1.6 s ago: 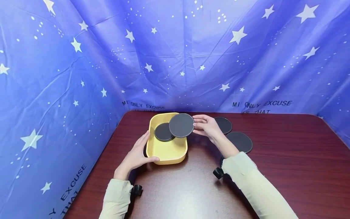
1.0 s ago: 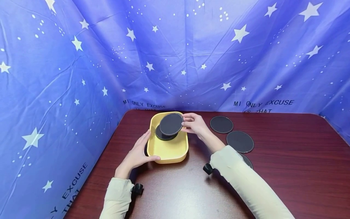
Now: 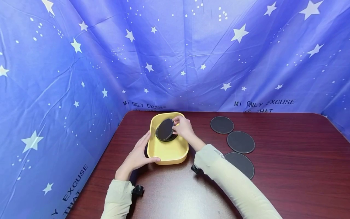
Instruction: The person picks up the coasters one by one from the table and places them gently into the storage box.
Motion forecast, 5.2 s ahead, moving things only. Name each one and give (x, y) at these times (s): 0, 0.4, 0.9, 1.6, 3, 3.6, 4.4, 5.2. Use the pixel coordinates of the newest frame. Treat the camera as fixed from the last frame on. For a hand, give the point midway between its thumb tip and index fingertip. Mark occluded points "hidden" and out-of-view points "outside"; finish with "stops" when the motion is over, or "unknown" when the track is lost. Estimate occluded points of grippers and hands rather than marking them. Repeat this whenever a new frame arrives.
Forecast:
right hand: (175, 125) (175, 125) (176, 124) (182, 124) (207, 132) (234, 132) (252, 131) (250, 140)

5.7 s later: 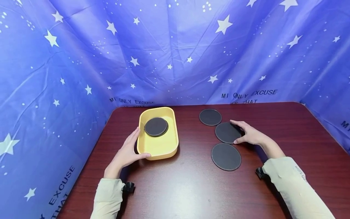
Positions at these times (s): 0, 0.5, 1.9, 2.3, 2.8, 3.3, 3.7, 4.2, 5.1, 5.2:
round black coaster: (228, 133) (231, 131) (230, 129) (229, 126) (223, 125) (217, 125) (212, 124) (206, 124) (190, 122) (188, 122)
right hand: (235, 132) (238, 129) (243, 126) (242, 123) (236, 121) (230, 120) (225, 119) (219, 119) (204, 118) (202, 117)

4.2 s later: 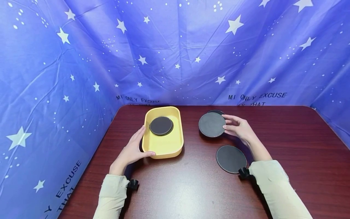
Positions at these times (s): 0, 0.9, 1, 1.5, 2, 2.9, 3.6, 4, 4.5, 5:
round black coaster: (212, 125) (196, 123) (194, 122) (182, 119) (167, 120) (160, 123) stops
right hand: (226, 121) (210, 119) (208, 118) (195, 116) (179, 115) (171, 117) (168, 121) (172, 125) (187, 131) (208, 133)

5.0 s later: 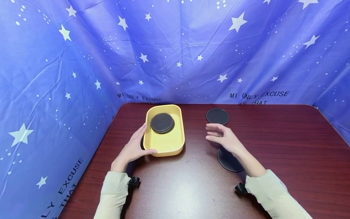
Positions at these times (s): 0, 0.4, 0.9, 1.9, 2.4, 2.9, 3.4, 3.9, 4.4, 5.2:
round black coaster: (232, 158) (232, 158) (232, 158) (233, 157) (231, 149) (231, 148) (226, 142) (215, 134) (199, 122) (173, 115)
right hand: (210, 132) (226, 134) (239, 147) (237, 157) (239, 146) (243, 141) (240, 135) (228, 127) (213, 118) (185, 110)

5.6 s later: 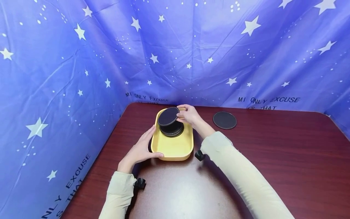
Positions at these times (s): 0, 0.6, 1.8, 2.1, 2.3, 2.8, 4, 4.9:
round black coaster: (168, 117) (171, 122) stops
right hand: (180, 111) (181, 113) (214, 110) (225, 110) (230, 109) (236, 110) (233, 120) (238, 119)

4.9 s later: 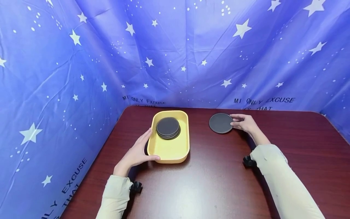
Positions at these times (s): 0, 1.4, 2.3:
round black coaster: (221, 123) (214, 120) (192, 115)
right hand: (233, 120) (228, 117) (208, 111)

